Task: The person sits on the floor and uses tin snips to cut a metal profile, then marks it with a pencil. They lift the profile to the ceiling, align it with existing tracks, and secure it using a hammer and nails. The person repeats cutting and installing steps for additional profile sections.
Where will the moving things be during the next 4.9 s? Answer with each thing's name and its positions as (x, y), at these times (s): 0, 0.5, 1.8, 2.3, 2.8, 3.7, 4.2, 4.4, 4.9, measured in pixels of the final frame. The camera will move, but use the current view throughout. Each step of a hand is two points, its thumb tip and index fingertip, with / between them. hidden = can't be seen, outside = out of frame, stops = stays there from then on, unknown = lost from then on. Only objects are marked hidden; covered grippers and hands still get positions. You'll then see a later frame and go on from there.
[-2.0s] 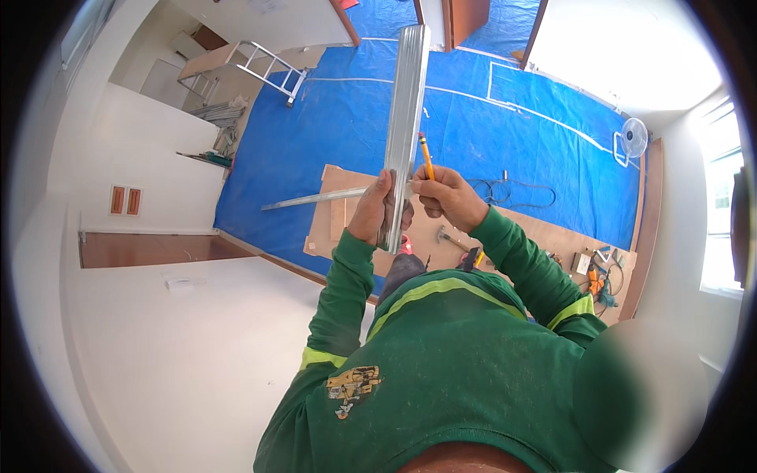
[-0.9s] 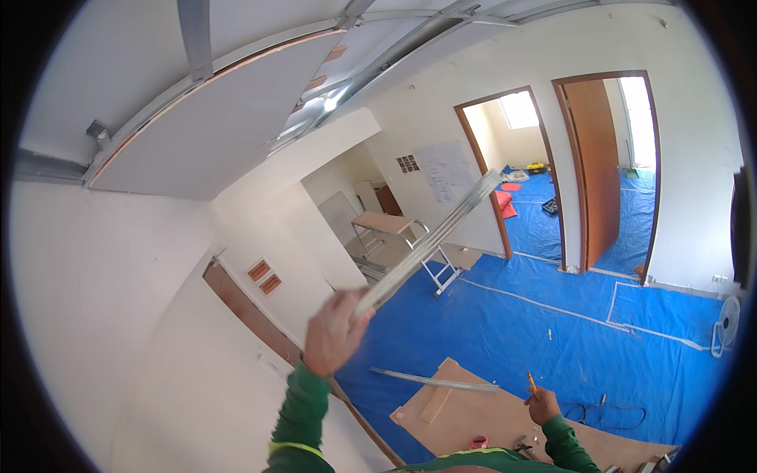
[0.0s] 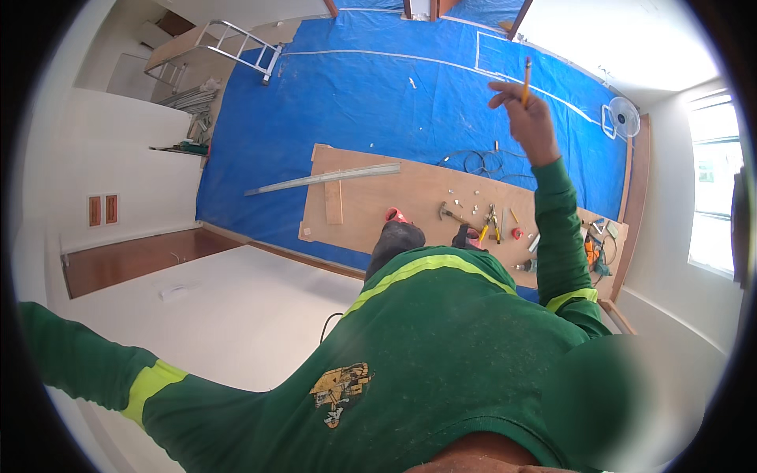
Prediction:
yellow pencil with eraser: (526, 83) outside hidden hidden hidden hidden hidden hidden hidden
right hand: (502, 98)/(488, 88) outside/(398, 7) unknown

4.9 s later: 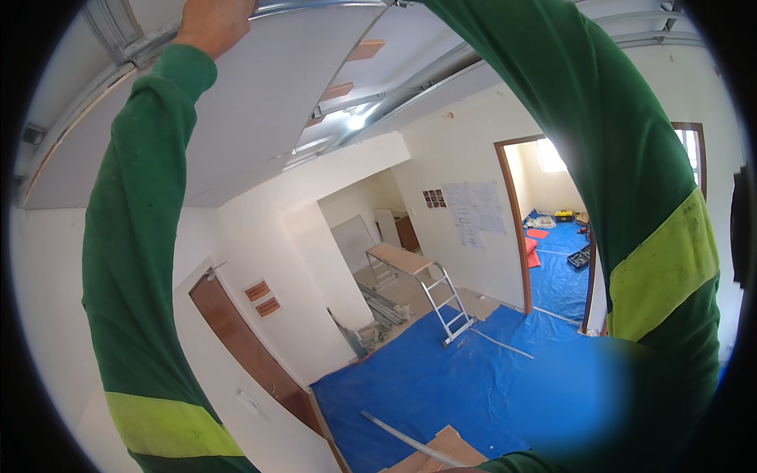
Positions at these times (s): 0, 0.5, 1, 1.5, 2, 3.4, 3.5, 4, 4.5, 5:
short silver metal profile: (263, 7) (264, 5) (266, 2) (267, 2) (261, 5) (438, 371) (455, 395) (496, 424) (468, 444) (428, 424)
yellow pencil with eraser: hidden hidden hidden hidden hidden (489, 336) (491, 378) (520, 417) (525, 451) hidden
left hand: (241, 7)/(241, 2) (238, 6)/(238, 1) (242, 1)/outside (251, 0)/outside outside (452, 378)/(467, 367) (467, 403)/(482, 392) (478, 443)/(480, 423) (461, 420)/(468, 420) (442, 401)/(440, 400)
right hand: outside outside outside outside (148, 0)/(161, 9) (485, 373)/(486, 343) (493, 401)/(494, 381) (513, 437)/(514, 437) (517, 468)/(518, 470) unknown

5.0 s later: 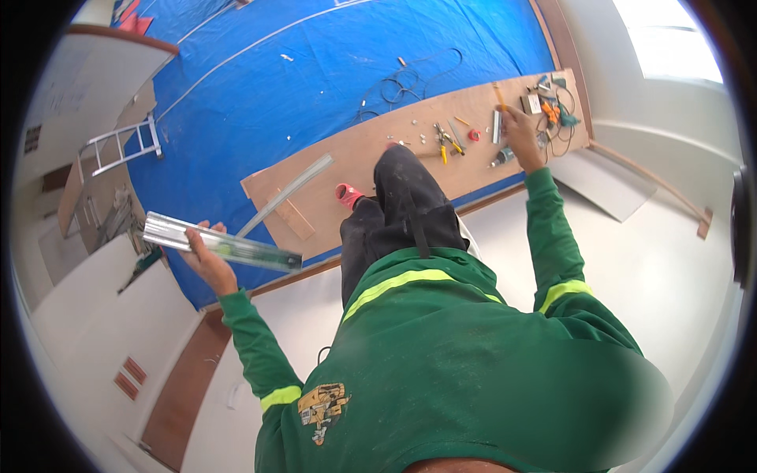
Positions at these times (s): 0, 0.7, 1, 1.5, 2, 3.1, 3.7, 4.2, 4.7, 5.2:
short silver metal profile: (220, 245) (393, 136) (384, 132) (384, 124) (377, 108) (406, 105) (394, 117) (391, 117) (392, 116) (379, 102)
yellow pencil with eraser: (499, 98) (456, 153) (430, 142) (414, 143) stops
yellow-handled tin snips: (446, 142) (446, 142) (446, 142) (444, 136) (454, 127) (438, 120) stops
left hand: (190, 224)/(191, 220) (398, 114)/(393, 117) (393, 115)/(386, 113) (384, 98)/(388, 102) (373, 83)/(384, 89) (414, 109)/(412, 92) (424, 106)/(415, 95) (425, 107)/(415, 96) (429, 115)/(418, 97) (417, 106)/(413, 90)
right hand: (504, 116)/(498, 112) (456, 168)/(457, 167) (435, 151)/(434, 149) (452, 142)/(463, 132) (456, 141)/(460, 133) (440, 139)/(441, 124) (437, 141)/(440, 123) (431, 139)/(438, 119) (433, 139)/(437, 134) (438, 146)/(441, 135)

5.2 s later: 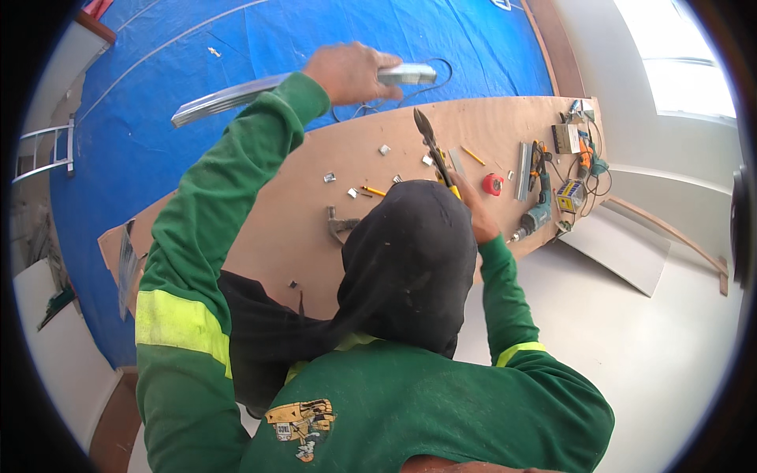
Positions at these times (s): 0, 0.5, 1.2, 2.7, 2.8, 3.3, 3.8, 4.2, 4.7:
short silver metal profile: (302, 85) (272, 65) (268, 71) (320, 59) (320, 60) (326, 49) (389, 55) (420, 50) (399, 47)
yellow-handled tin snips: (438, 156) (447, 140) (440, 144) (423, 159) (422, 159) (442, 151) (453, 82) (467, 88) (455, 90)
left hand: (398, 99)/(391, 65) (339, 88)/(366, 69) (335, 91)/(364, 75) (354, 84)/(375, 82) (353, 81)/(373, 79) (352, 71)/(370, 65) (394, 72)/(419, 50) (405, 120)/(398, 113) (376, 74)/(382, 83)
right hand: (438, 202)/(443, 178) (461, 187)/(466, 146) (458, 190)/(457, 162) (447, 204)/(442, 178) (445, 203)/(445, 182) (448, 191)/(455, 180) (421, 113)/(418, 102) (425, 108)/(434, 103) (406, 119)/(418, 111)

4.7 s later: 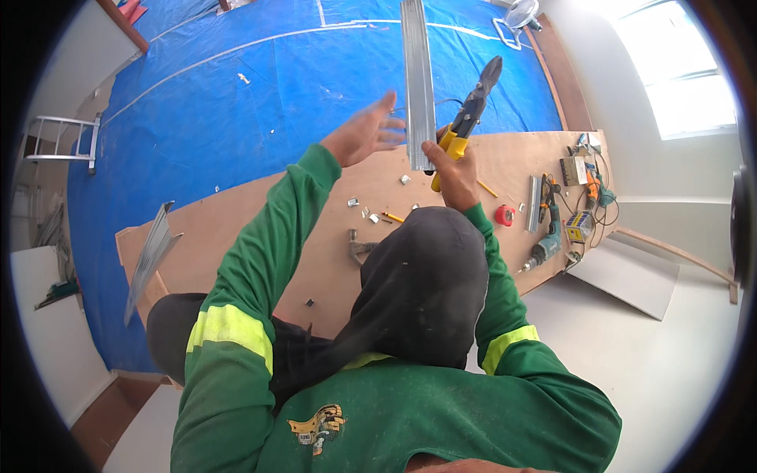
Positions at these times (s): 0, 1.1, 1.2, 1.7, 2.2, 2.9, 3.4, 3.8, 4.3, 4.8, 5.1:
short silver metal profile: (418, 80) (426, 98) (428, 101) (427, 106) (421, 109) (422, 123) (387, 97) (322, 59) (338, 62) stops
yellow-handled tin snips: (466, 118) (430, 190) (429, 191) (426, 190) (425, 188) (425, 187) (426, 197) (411, 170) stops
left hand: (397, 104)/(401, 114) (439, 121)/(433, 100) (440, 121)/(436, 104) (437, 118)/(435, 109) (433, 113)/(433, 119) (439, 131)/(435, 124) (409, 101)/(388, 81) (351, 49)/(319, 55) (366, 55)/(332, 57) stops
right hand: (424, 144)/(434, 138) (452, 225)/(446, 186) (453, 225)/(445, 187) (446, 223)/(437, 187) (444, 228)/(432, 196) (453, 229)/(445, 215) (449, 234)/(444, 212) (407, 214)/(409, 193) (402, 208)/(407, 193) stops

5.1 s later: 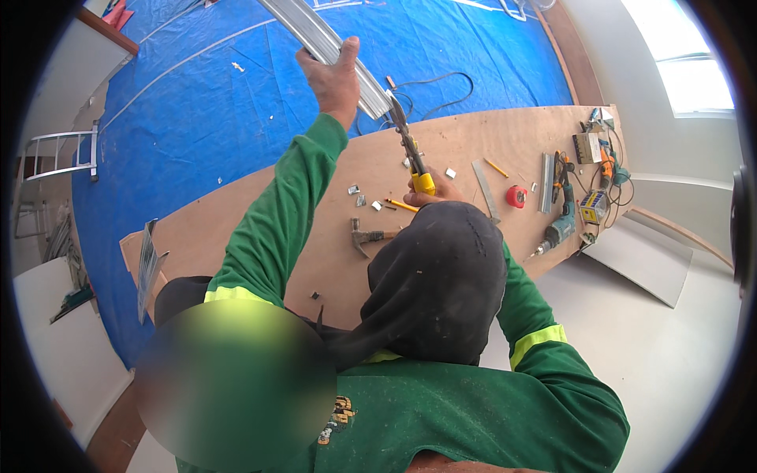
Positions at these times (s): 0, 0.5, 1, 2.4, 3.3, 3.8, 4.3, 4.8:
short silver metal profile: (325, 47) (325, 45) (343, 58) (356, 82) (356, 82) (359, 80) (364, 68) (321, 47)
yellow-handled tin snips: (410, 149) (410, 148) (412, 156) (410, 160) (413, 156) (441, 151) (443, 96) (437, 121)
left hand: (357, 38)/(321, 43) (359, 38)/(322, 43) (367, 47)/(330, 47) (355, 57)/(334, 57) (359, 57)/(331, 57) (366, 53)/(339, 50) (396, 78)/(363, 68) (354, 38)/(320, 39)
right hand: (405, 199)/(410, 181) (403, 197)/(408, 181) (401, 202)/(410, 185) (400, 206)/(407, 193) (402, 202)/(410, 190) (418, 182)/(424, 185) (412, 132)/(423, 115) (422, 158)/(430, 149)

